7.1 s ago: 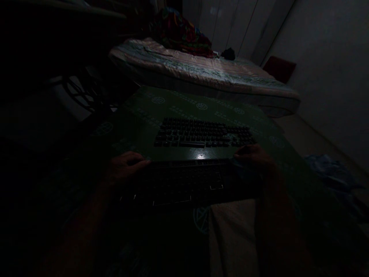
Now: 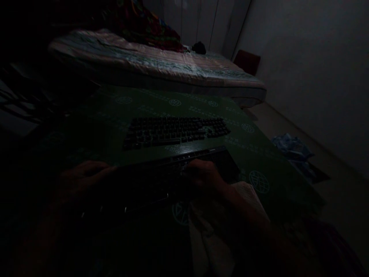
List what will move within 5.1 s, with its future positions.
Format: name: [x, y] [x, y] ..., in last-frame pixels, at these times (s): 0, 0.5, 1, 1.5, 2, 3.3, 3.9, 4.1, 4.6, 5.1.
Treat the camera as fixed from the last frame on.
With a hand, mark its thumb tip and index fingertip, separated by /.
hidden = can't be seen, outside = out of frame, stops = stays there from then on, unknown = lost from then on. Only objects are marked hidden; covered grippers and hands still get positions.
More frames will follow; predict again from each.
dark blue cleaning cloth: [188, 175] [191, 172] [197, 170] [194, 167] [193, 171] [174, 184] [174, 183] [150, 196] [129, 200] [102, 203]
left hand: [115, 167]/[110, 170] [115, 169]/[111, 172] [115, 170]/[112, 173] [116, 170]/[113, 174] [118, 169]/[114, 175] [119, 171]/[116, 177] [119, 172]/[117, 177] [119, 172]/[117, 177] [119, 171]/[117, 176] [111, 165]/[113, 174]
right hand: [188, 173]/[186, 172] [192, 170]/[190, 170] [194, 167]/[193, 169] [190, 163]/[189, 164] [189, 167]/[186, 168] [174, 183]/[170, 183] [173, 182]/[170, 183] [149, 196]/[146, 196] [126, 202]/[126, 201] [96, 204]/[105, 198]

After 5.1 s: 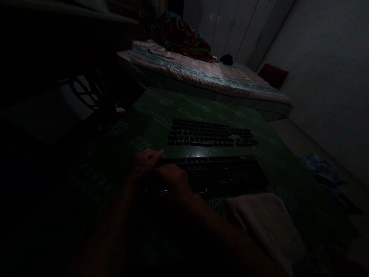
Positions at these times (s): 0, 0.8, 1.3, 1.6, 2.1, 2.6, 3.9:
dark blue cleaning cloth: [157, 180] [231, 169] [247, 168] [252, 166] [246, 168] [249, 171] [251, 167]
right hand: [154, 180]/[158, 177] [235, 160]/[231, 160] [247, 167]/[242, 165] [247, 162]/[244, 161] [248, 165]/[245, 164] [251, 167]/[247, 166] [250, 163]/[248, 163]

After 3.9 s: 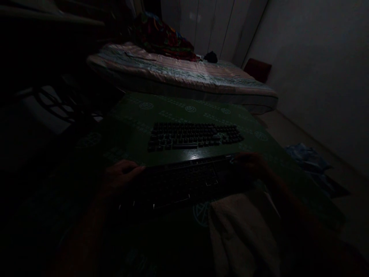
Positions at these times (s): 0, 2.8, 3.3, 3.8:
dark blue cleaning cloth: [237, 167] hidden [248, 164] [248, 163]

